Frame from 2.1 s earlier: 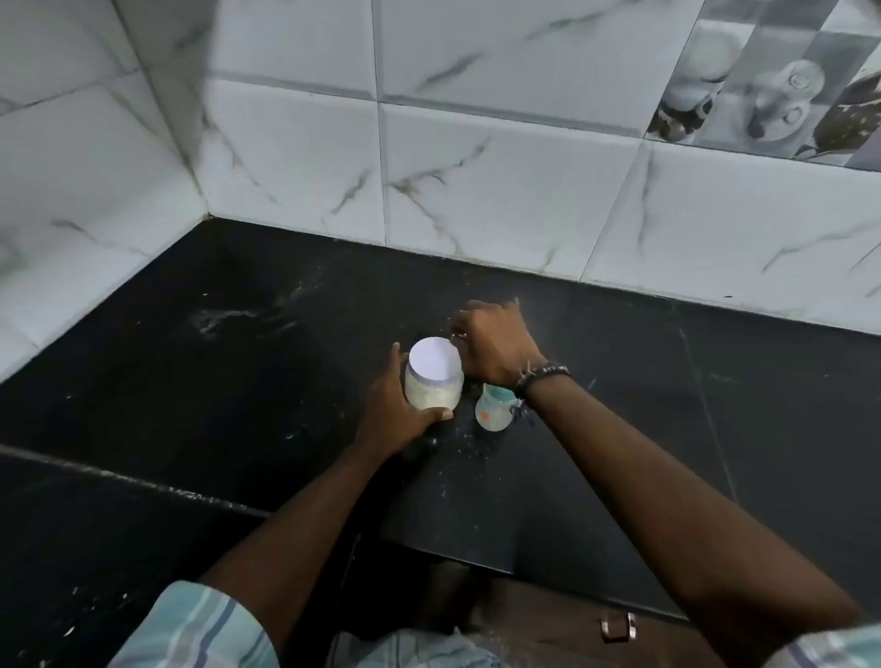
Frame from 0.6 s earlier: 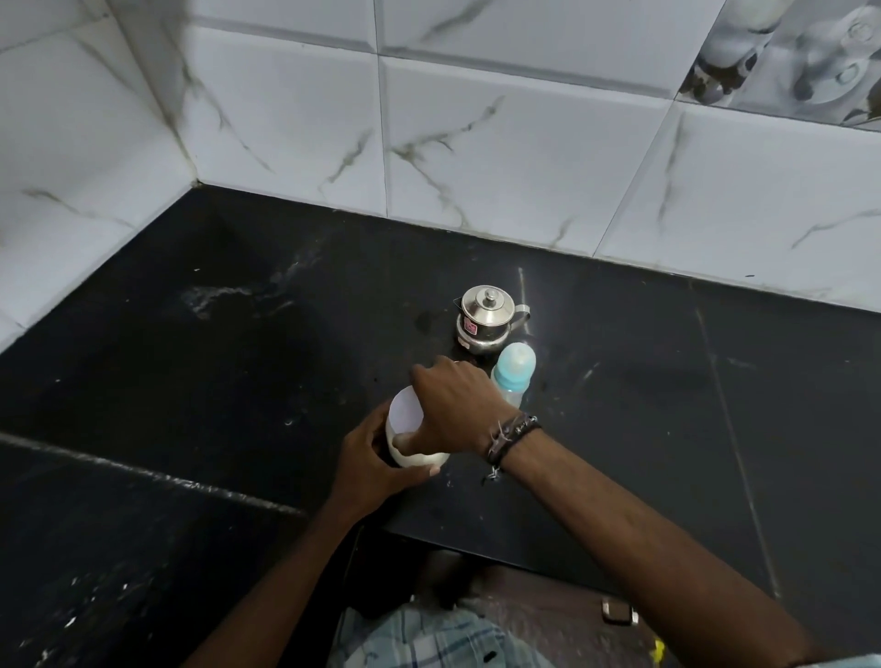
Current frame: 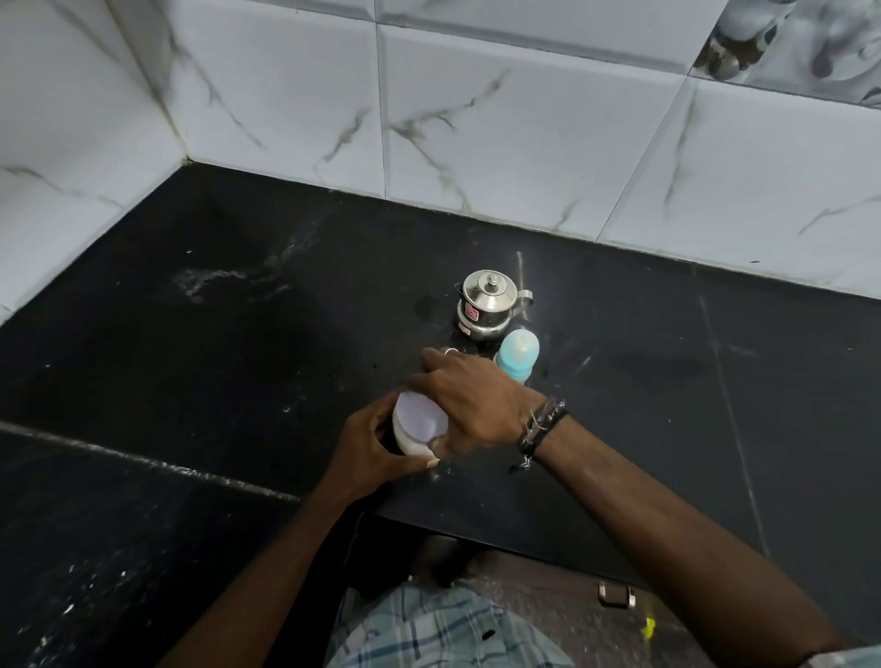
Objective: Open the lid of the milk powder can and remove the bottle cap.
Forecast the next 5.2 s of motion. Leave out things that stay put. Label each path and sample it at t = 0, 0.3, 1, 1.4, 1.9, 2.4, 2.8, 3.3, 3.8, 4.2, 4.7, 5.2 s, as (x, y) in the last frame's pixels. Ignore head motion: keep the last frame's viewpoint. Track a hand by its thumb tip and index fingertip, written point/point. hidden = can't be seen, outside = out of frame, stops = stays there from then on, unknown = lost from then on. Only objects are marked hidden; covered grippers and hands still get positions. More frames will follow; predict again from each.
glass jar of milk powder: (420, 434) (425, 431) (422, 433) (423, 432) (422, 432) (426, 431) (430, 420) (411, 411) (410, 410) stops
lavender jar lid: (420, 416) (420, 404) (410, 402) (410, 405) (416, 407) (417, 399) (484, 397) (488, 440) (479, 436) (505, 452) stops
baby bottle body: (511, 379) (511, 379) (511, 379) (511, 379) (511, 379) (511, 379) (511, 379) (511, 379) (511, 379) (511, 379) (510, 386) (514, 399)
left hand: (436, 460)/(418, 396) (437, 460)/(422, 398) (437, 464)/(424, 412) (434, 461)/(418, 414) (434, 460)/(418, 407) (434, 465)/(417, 401) (435, 467)/(415, 394) (417, 457)/(399, 387) (423, 451)/(381, 378) (425, 446)/(375, 383) (426, 439)/(360, 386) (535, 429)/(490, 362)
right hand: (426, 443)/(403, 389) (399, 433)/(411, 371) (395, 408)/(427, 379) (398, 429)/(410, 371) (427, 437)/(398, 384) (410, 422)/(406, 371) (475, 432)/(493, 374) (482, 475)/(502, 463) (476, 447)/(497, 420) (504, 358)/(541, 304) (508, 372)/(522, 329) (506, 375)/(525, 339)

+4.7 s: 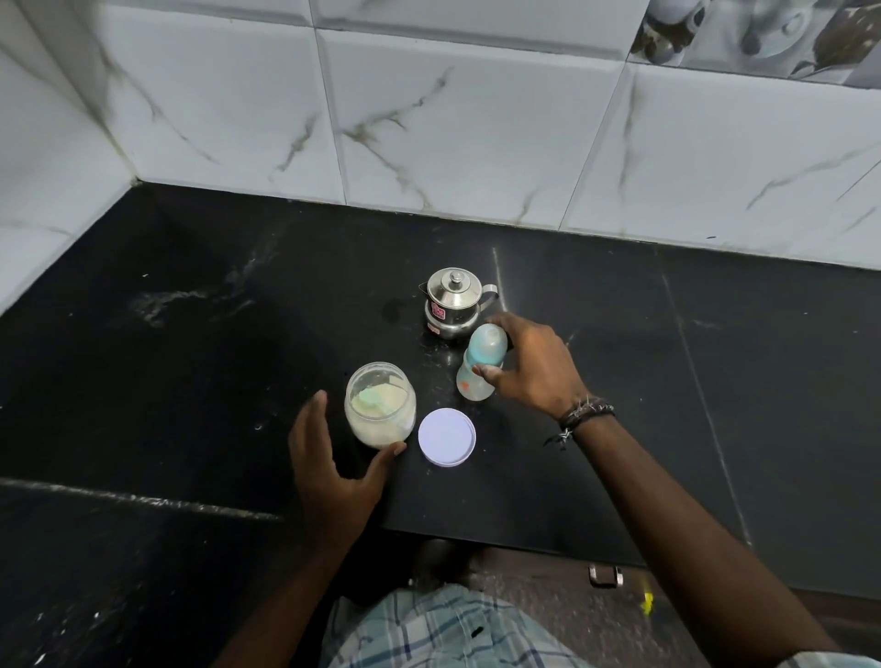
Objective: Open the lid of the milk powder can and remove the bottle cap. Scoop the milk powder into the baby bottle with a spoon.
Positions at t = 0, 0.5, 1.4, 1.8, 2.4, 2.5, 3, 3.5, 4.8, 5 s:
baby bottle body: (476, 381) (479, 395) (492, 392) (500, 390) (491, 389) (491, 388) (477, 384) (476, 383) (483, 384) (485, 387)
clear plastic bottle cap: (489, 342) (490, 341) (514, 357) (513, 346) (526, 345) (525, 350) (542, 340) (535, 368) hidden hidden
turquoise bottle ring with nipple: (483, 358) (485, 359) (501, 373) (506, 368) (500, 368) (500, 367) (484, 357) (481, 356) (493, 353) (493, 355)
left hand: (399, 442)/(328, 396) (507, 421)/(457, 359) (516, 403)/(502, 362) (518, 400)/(501, 373) (515, 401)/(496, 360) (514, 401)/(496, 358) (499, 390)/(476, 348) (498, 390)/(475, 351) (510, 394)/(485, 353) (512, 395)/(487, 354)
right hand: (476, 367)/(487, 323) (472, 371)/(488, 333) (520, 382)/(499, 349) (518, 363)/(500, 338) (508, 349)/(512, 338) (506, 353)/(514, 340) (535, 336)/(538, 323) (523, 382)/(540, 344) (458, 371)/(507, 357) (465, 371)/(508, 360)

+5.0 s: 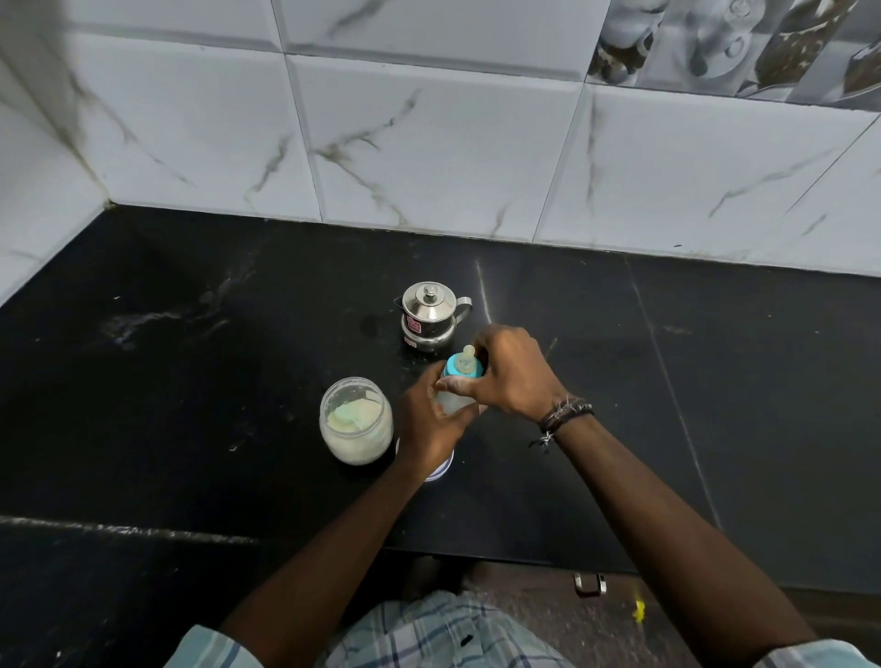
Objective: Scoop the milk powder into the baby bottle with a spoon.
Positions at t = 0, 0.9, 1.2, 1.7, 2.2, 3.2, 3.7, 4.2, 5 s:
baby bottle body: (456, 398) (462, 397) (460, 395) (462, 395) (462, 396) (466, 390) (456, 385) (459, 388) (458, 377)
turquoise bottle ring with nipple: (464, 366) (472, 366) (471, 366) (473, 365) (473, 364) (496, 335) (528, 412) (512, 418) (504, 443)
right hand: (438, 383)/(480, 370) (450, 390)/(467, 312) (457, 393)/(468, 304) (451, 388)/(476, 298) (451, 390)/(477, 299) (477, 357)/(501, 293) (520, 423)/(533, 384) (501, 441)/(512, 407) (529, 357)/(536, 374)

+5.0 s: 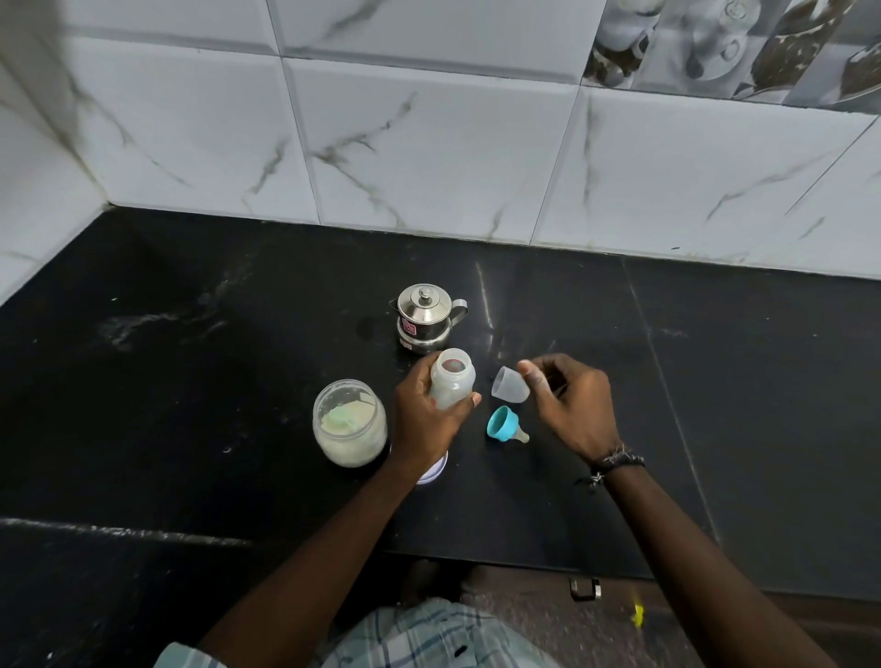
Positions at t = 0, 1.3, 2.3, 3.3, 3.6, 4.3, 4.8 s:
baby bottle body: (452, 380) (285, 335) (292, 339) (297, 343) (295, 346) (297, 350) (304, 349)
left hand: (479, 397)/(454, 360) (318, 347)/(282, 310) (326, 352)/(290, 317) (332, 354)/(297, 320) (330, 358)/(295, 324) (331, 364)/(298, 328) (336, 364)/(303, 328)
right hand: (522, 360)/(530, 377) (335, 388)/(330, 374) (332, 419)/(332, 409) (344, 385)/(340, 373) (345, 389)/(341, 378) (350, 403)/(354, 404) (365, 387)/(371, 391)

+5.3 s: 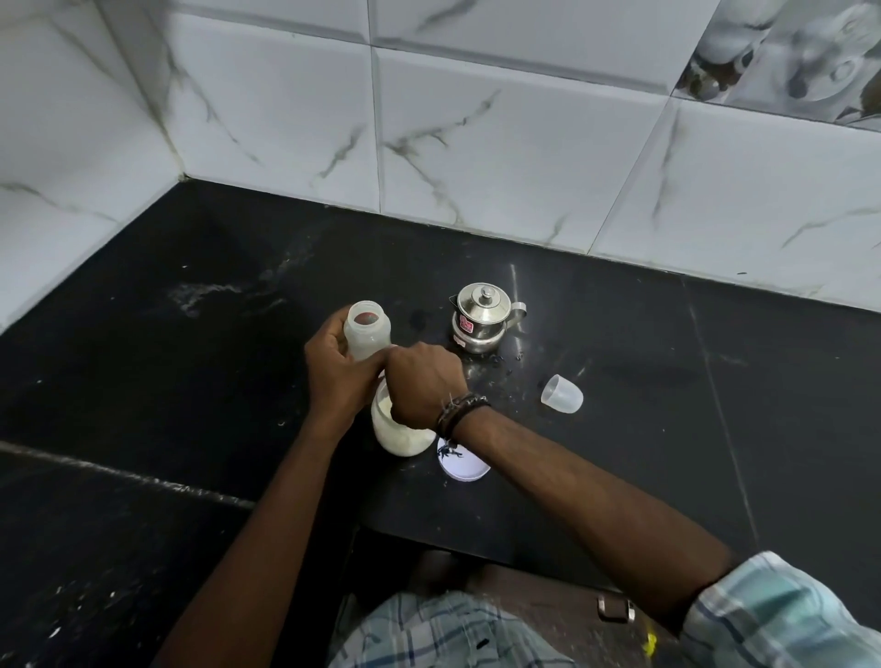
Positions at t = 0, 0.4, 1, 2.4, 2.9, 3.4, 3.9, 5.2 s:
baby bottle body: (368, 333) (364, 336) (370, 338) (365, 338) (366, 340) (367, 341) (369, 341) (422, 312)
pale green measuring scoop: (403, 406) (398, 410) (407, 408) (401, 406) (404, 405) (417, 397) (418, 393) (485, 303)
left hand: (397, 349)/(373, 313) (394, 354)/(367, 317) (399, 356)/(373, 318) (395, 354)/(369, 315) (395, 357)/(369, 319) (396, 357)/(370, 320) (398, 359)/(373, 322) (449, 334)/(428, 290)
right hand: (398, 384)/(385, 366) (408, 395)/(417, 394) (423, 382)/(435, 384) (407, 379)/(413, 371) (416, 381)/(419, 378) (433, 370)/(431, 370) (436, 372)/(437, 369) (514, 298)/(518, 301)

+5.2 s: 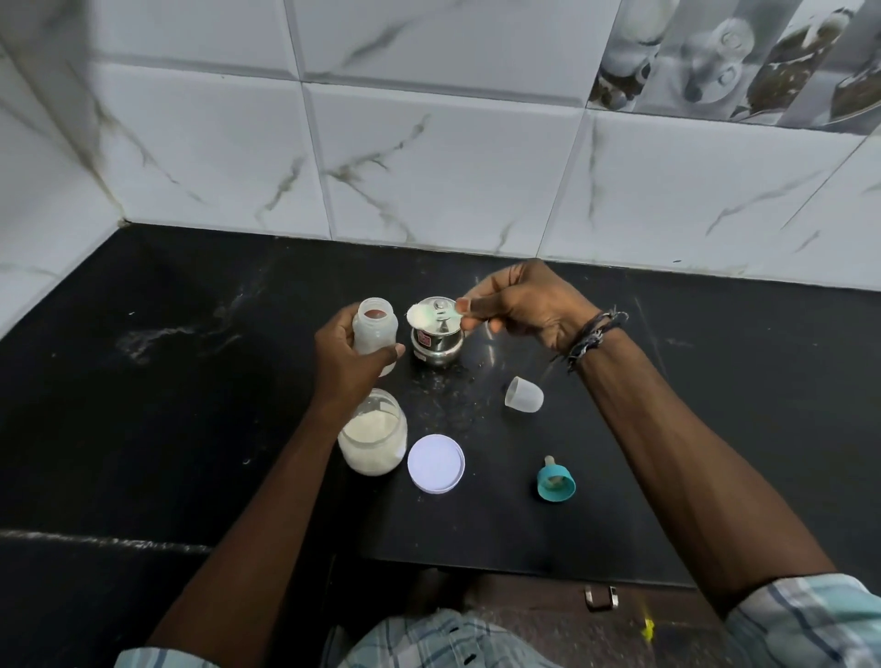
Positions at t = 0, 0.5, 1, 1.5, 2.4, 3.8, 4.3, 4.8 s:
baby bottle body: (374, 332) (444, 331) (471, 341) (484, 348) (488, 357) (489, 368) (486, 366) (474, 370)
pale green measuring scoop: (429, 317) (469, 294) (489, 316) (499, 326) hidden (498, 329) (504, 327) (497, 313)
left hand: (404, 350)/(378, 310) (469, 348)/(446, 304) (495, 357)/(468, 312) (506, 369)/(485, 323) (512, 373)/(498, 330) (487, 381)/(497, 340) (490, 383)/(497, 339) (477, 381)/(484, 339)
right hand: (458, 308)/(462, 311) (498, 287)/(503, 292) (517, 306)/(524, 310) (515, 309)/(509, 309) (511, 319)/(499, 318) (505, 325)/(505, 319) (515, 314)/(517, 304) (523, 288)/(526, 281)

